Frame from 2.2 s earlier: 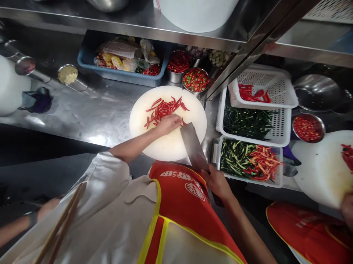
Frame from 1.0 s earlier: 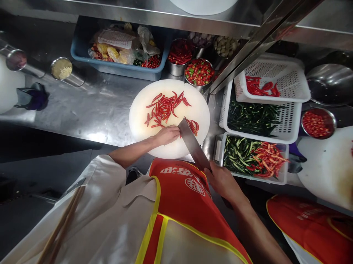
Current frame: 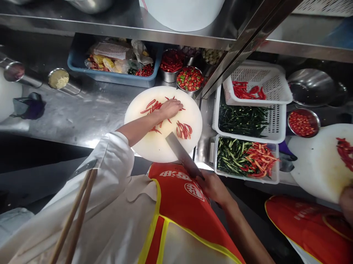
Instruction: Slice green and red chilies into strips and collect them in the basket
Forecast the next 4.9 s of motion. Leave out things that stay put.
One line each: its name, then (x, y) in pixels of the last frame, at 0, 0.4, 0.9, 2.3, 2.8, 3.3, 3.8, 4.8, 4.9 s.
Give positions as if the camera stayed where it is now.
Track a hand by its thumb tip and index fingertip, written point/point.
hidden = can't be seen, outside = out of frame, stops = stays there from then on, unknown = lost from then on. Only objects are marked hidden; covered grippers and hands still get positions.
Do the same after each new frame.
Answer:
steel cleaver: (183, 155) (191, 145) (190, 150) (185, 151) (185, 147) (182, 143) (195, 149) (188, 148) (187, 148)
left hand: (176, 109)/(179, 110) (179, 123)/(181, 123) (174, 142)/(176, 143) (181, 104)/(184, 104) (171, 140)/(173, 141) (171, 139)/(173, 140) (171, 123)/(171, 125) (173, 142)/(174, 142) (173, 142)/(174, 142)
right hand: (198, 176)/(199, 179) (199, 163)/(199, 166) (205, 170)/(206, 173) (197, 173)/(198, 175) (197, 167)/(197, 165) (194, 161)/(195, 161) (203, 169)/(202, 170) (199, 168)/(200, 169) (199, 168)/(200, 169)

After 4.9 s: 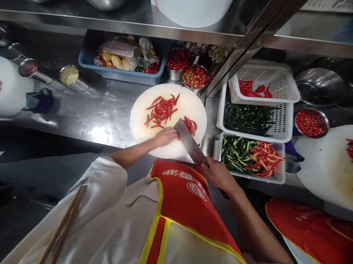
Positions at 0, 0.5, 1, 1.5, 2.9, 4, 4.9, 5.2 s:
steel cleaver: (191, 144) (192, 145) (198, 140) (193, 144) (191, 146) (192, 142) (187, 134) (196, 142)
left hand: (177, 138)/(178, 138) (177, 137)/(178, 138) (177, 125)/(176, 128) (178, 121)/(179, 121) (178, 101)/(178, 100) (179, 135)/(181, 136) (178, 134)/(180, 135) (174, 120)/(178, 120)
right hand: (203, 164)/(204, 165) (206, 164)/(206, 166) (203, 160)/(204, 162) (201, 164)/(201, 165) (201, 167)/(201, 170) (204, 162)/(206, 162) (196, 154)/(197, 153) (203, 162)/(204, 163)

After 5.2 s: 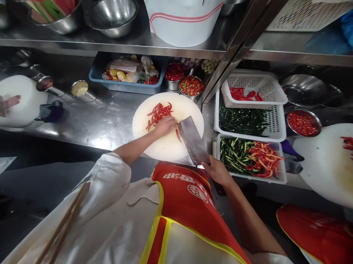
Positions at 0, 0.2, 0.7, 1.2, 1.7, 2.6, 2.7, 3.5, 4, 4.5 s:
steel cleaver: (194, 143) (187, 151) (192, 145) (188, 147) (183, 140) (188, 148) (187, 147) (187, 150) (184, 146) (182, 146)
left hand: (173, 124)/(177, 124) (167, 112)/(170, 113) (174, 141)/(176, 142) (173, 141)/(175, 142) (172, 141)/(175, 142) (172, 143)/(174, 142) (173, 144)/(175, 143) stops
right hand: (202, 162)/(203, 163) (200, 169)/(201, 170) (199, 163)/(201, 163) (201, 166)/(202, 165) (194, 157)/(196, 157) (201, 165)/(202, 165) (201, 166)/(202, 166) (203, 169)/(204, 171) (195, 163)/(197, 164) (196, 161)/(198, 162)

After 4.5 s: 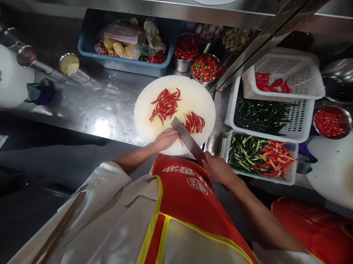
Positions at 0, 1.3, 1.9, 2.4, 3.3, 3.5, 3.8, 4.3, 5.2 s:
steel cleaver: (189, 141) (195, 136) (190, 142) (184, 137) (194, 139) (190, 140) (191, 143) (190, 144) (197, 141)
red chili pepper: hidden (169, 120) (177, 136) (178, 138) hidden hidden hidden hidden hidden
red chili pepper: hidden hidden hidden hidden (175, 130) (176, 136) (176, 138) (178, 139) hidden
red chili pepper: hidden hidden hidden hidden (161, 121) (161, 121) (161, 121) (161, 121) (173, 133)
left hand: (177, 139)/(179, 139) (166, 119)/(168, 121) (176, 136)/(178, 135) (178, 136)/(178, 138) (169, 128)/(171, 131) (174, 136)/(175, 138) (174, 139)/(176, 139) (176, 138)/(177, 139) (171, 131)/(173, 133)
right hand: (203, 159)/(205, 160) (202, 157)/(203, 158) (201, 162)/(202, 164) (199, 156)/(199, 157) (203, 160)/(204, 161) (201, 160)/(203, 162) (202, 162)/(203, 164) (206, 165)/(207, 166) (207, 161)/(208, 163)

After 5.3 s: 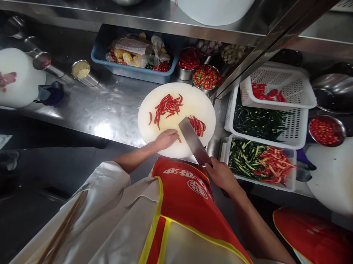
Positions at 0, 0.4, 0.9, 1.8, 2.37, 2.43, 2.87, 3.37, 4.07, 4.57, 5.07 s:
steel cleaver: (195, 143) (194, 145) (187, 136) (192, 143) (193, 145) (195, 147) (193, 141) (192, 141) (196, 152) (186, 143) (194, 144)
red chili pepper: (150, 118) (150, 118) (150, 118) (150, 118) (150, 118) (150, 118) (150, 118) (170, 139) (174, 144) (174, 143) hidden
left hand: (178, 138)/(179, 139) (178, 139)/(180, 141) (179, 139)/(180, 141) (176, 139)/(178, 141) (177, 140)/(178, 140) (177, 140)/(178, 140) (162, 127)/(167, 125) (168, 138)/(171, 139) (176, 143)/(179, 143) (177, 143)/(179, 143) (162, 126)/(166, 125)
right hand: (206, 163)/(208, 166) (207, 164)/(208, 165) (197, 155)/(199, 156) (205, 163)/(207, 165) (210, 163)/(212, 166) (208, 163)/(211, 165) (204, 160)/(206, 164) (204, 161)/(206, 164) (206, 168)/(210, 174) (198, 162)/(201, 166) (205, 165)/(208, 169)

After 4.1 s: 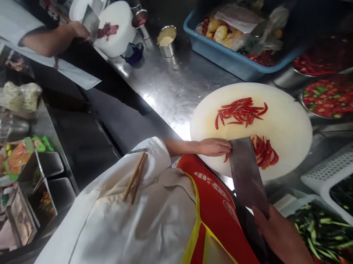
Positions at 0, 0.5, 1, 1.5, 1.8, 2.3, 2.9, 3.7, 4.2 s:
steel cleaver: (248, 178) (238, 161) (250, 170) (247, 165) (244, 169) (237, 161) (236, 169) (243, 173) (247, 165)
left hand: (227, 155)/(228, 155) (227, 155)/(228, 156) (222, 128)/(225, 129) (224, 144)/(224, 145) (229, 153)/(226, 152) (229, 152)/(226, 152) (221, 120)/(224, 120) (225, 151)/(225, 152) (230, 128)/(230, 129)
right hand: (251, 203)/(252, 212) (244, 190)/(243, 196) (254, 200)/(253, 206) (250, 194)/(249, 197) (254, 200)/(253, 204) (245, 190)/(245, 194) (244, 197)/(243, 201) (250, 200)/(250, 204) (248, 194)/(246, 197)

